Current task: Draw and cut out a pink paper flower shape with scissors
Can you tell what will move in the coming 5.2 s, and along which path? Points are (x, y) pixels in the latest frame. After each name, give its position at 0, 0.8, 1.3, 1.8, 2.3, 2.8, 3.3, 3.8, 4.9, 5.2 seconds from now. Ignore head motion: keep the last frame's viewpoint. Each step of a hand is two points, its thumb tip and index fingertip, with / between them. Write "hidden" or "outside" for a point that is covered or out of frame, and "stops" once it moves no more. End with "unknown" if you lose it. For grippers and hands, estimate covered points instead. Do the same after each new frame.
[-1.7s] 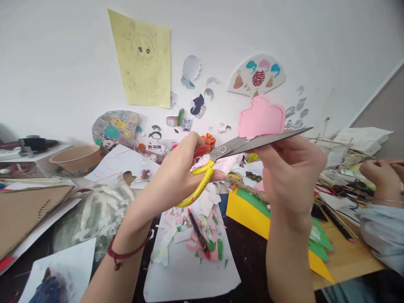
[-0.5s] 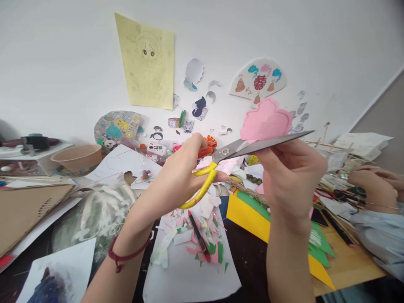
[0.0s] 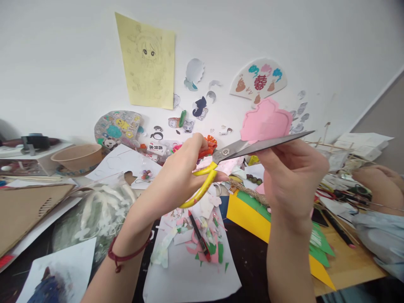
pink paper flower cutout: (267, 127) (263, 130) (259, 133) (253, 136) (252, 138) (256, 135) (258, 133) (258, 133) (258, 130) (259, 130)
left hand: (223, 172)/(205, 158) (213, 174)/(201, 152) (221, 175)/(202, 153) (217, 177)/(201, 156) (216, 179)/(202, 165) (227, 178)/(202, 167) (223, 180)/(199, 170) stops
right hand: (254, 146)/(259, 139) (260, 148)/(262, 143) (254, 152)/(256, 150) (253, 153)/(253, 152) (251, 151)/(253, 151) (252, 149)/(254, 148) (255, 148)/(256, 149) (256, 146)/(263, 146) (261, 146)/(270, 142) (263, 147)/(267, 146)

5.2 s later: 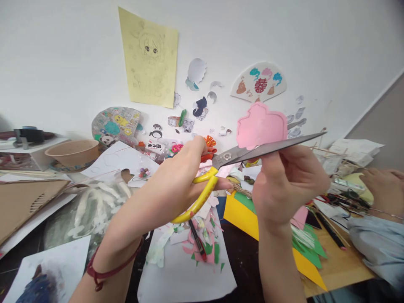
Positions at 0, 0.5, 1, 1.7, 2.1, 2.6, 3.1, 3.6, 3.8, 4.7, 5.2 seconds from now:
pink paper flower cutout: (262, 131) (258, 133) (257, 134) (250, 137) (250, 138) (251, 138) (249, 142) (248, 142) (249, 141) (249, 138) (250, 135)
left hand: (220, 179)/(201, 167) (216, 179)/(200, 164) (217, 182)/(199, 158) (215, 181)/(197, 160) (216, 182)/(198, 161) (217, 181)/(199, 164) (214, 183)/(196, 166) stops
right hand: (265, 148)/(270, 148) (262, 149)/(266, 148) (260, 151)/(267, 143) (253, 152)/(259, 148) (256, 152)/(261, 153) (256, 152)/(259, 152) (256, 154)/(262, 156) (256, 153)/(262, 154) (256, 153)/(267, 154) (261, 149)/(267, 146) (262, 147)/(266, 149)

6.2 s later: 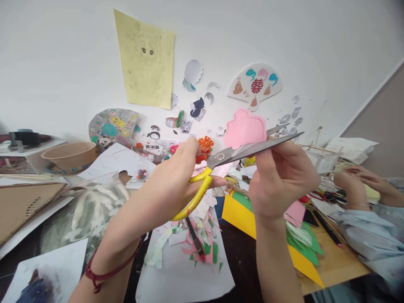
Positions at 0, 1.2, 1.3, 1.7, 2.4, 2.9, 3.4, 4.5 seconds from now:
pink paper flower cutout: (246, 133) (245, 131) (245, 130) (243, 128) (244, 129) (249, 126) (242, 126) (243, 127)
left hand: (219, 176)/(194, 169) (221, 172)/(195, 168) (221, 173)/(196, 168) (217, 171)/(194, 165) (218, 171)/(193, 165) (220, 167)/(200, 165) (210, 164)/(203, 167) (211, 168)/(206, 169)
right hand: (258, 146)/(262, 145) (256, 145)/(260, 144) (256, 145)/(261, 144) (247, 147)/(250, 142) (253, 144)/(258, 143) (257, 142)/(259, 142) (250, 142)/(252, 141) (251, 143)/(253, 143)

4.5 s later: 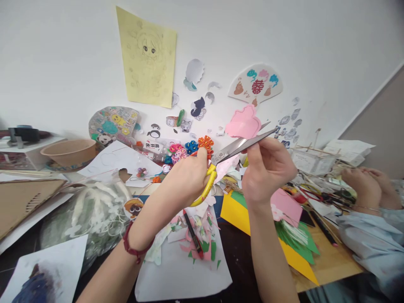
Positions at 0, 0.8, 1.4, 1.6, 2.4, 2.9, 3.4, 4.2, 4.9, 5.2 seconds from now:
left hand: (211, 167)/(206, 168) (210, 166)/(203, 166) (212, 168)/(208, 170) (211, 168)/(206, 170) (210, 168)/(204, 169) (210, 167)/(203, 169) (205, 166)/(199, 168) (209, 169)/(202, 171) (204, 167)/(197, 170) (202, 168)/(198, 170)

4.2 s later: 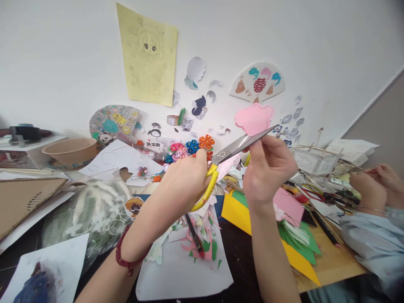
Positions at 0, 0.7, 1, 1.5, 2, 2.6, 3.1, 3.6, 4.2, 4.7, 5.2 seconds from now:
right hand: (253, 139)/(255, 139) (251, 140)/(254, 138) (252, 140)/(253, 140) (251, 141)/(253, 141) (253, 142)/(255, 140) (254, 141)/(256, 139) (255, 140)/(259, 138) (255, 140)/(260, 138) (256, 140)/(259, 138) (259, 138)/(262, 137) (259, 139)/(264, 137)

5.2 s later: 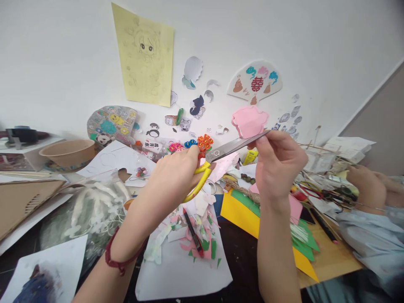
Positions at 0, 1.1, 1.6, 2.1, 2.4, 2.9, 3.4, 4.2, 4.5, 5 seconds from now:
pink paper flower cutout: (251, 124) (235, 126) (238, 128) (241, 127) (243, 126) (245, 125) (242, 129) (249, 123) stops
left hand: (204, 165)/(193, 169) (216, 164)/(195, 161) (219, 163)/(202, 167) (219, 163)/(204, 166) (219, 163)/(205, 166) (219, 163)/(206, 166) (212, 166)/(202, 164) (214, 165)/(204, 166) (215, 165)/(204, 167) (215, 166)/(201, 168)
right hand: (256, 138)/(260, 135) (239, 141)/(241, 138) (244, 141)/(246, 138) (248, 141)/(252, 136) (247, 140)/(251, 136) (248, 139)/(252, 138) (250, 141)/(254, 139) (251, 139)/(253, 137) stops

